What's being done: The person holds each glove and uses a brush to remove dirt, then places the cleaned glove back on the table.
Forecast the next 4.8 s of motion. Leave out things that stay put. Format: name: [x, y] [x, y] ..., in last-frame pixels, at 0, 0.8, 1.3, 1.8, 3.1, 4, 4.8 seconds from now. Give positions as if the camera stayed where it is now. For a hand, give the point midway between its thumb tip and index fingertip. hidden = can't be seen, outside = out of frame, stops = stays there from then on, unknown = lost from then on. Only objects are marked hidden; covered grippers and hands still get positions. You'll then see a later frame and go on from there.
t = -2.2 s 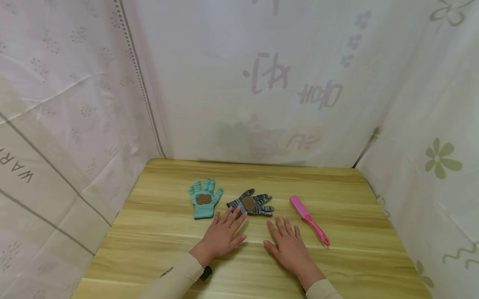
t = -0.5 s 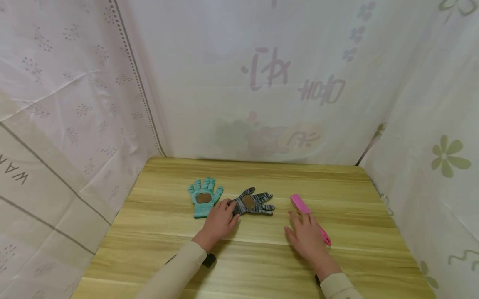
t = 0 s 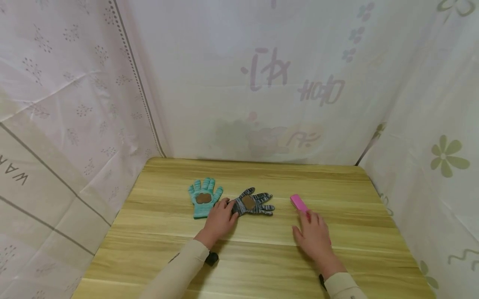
pink brush: [308, 215] [308, 217] [308, 218] [308, 218] [307, 219] [303, 221] [299, 222]
right hand: [304, 218] [316, 219] [318, 219] [317, 220] [314, 221] [311, 224] [308, 225]

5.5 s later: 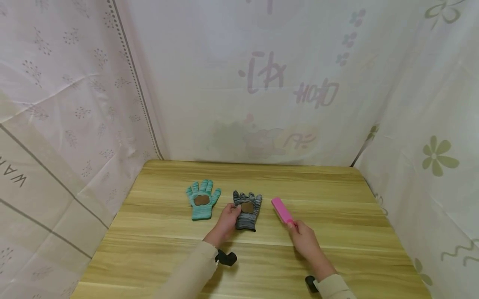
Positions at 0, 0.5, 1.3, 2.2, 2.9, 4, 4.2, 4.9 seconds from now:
gray striped knit glove: [248, 208] [249, 210] [255, 214] [260, 217] [257, 217] stops
pink brush: [289, 221] [286, 220] [274, 220] [266, 219] [268, 219] [275, 219] [275, 219] [278, 217]
left hand: [246, 204] [249, 205] [260, 209] [263, 209] [262, 209] stops
right hand: [298, 225] [292, 223] [279, 221] [271, 222] [276, 225] [281, 223] [282, 223] [285, 220]

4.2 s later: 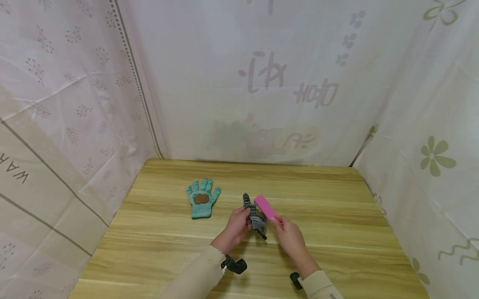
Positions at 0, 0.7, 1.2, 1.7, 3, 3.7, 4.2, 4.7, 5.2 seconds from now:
pink brush: [274, 218] [277, 216] [270, 215] [264, 213] [269, 216] [273, 218] [279, 218] [268, 213] [264, 212]
right hand: [281, 222] [284, 219] [277, 219] [271, 216] [275, 220] [280, 222] [286, 222] [275, 216] [270, 215]

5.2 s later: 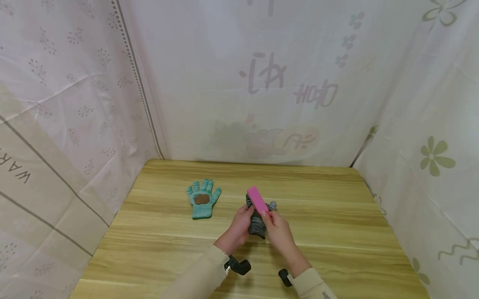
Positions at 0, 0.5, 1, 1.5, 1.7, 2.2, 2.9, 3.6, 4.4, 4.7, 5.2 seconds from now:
gray striped knit glove: [257, 216] [254, 216] [253, 215] [252, 214] [252, 214] [253, 215] [256, 214] [254, 212] [252, 212] stops
pink brush: [264, 212] [267, 216] [270, 217] [273, 218] [275, 219] [271, 215] [264, 215] [266, 215] [270, 214] [271, 215] [276, 216]
left hand: [263, 205] [257, 204] [257, 204] [256, 203] [255, 203] [254, 203] [260, 202] [256, 200] [254, 200] [254, 201] [249, 199]
right hand: [271, 215] [273, 219] [277, 220] [280, 222] [282, 223] [278, 219] [271, 218] [274, 219] [278, 218] [278, 218] [284, 220]

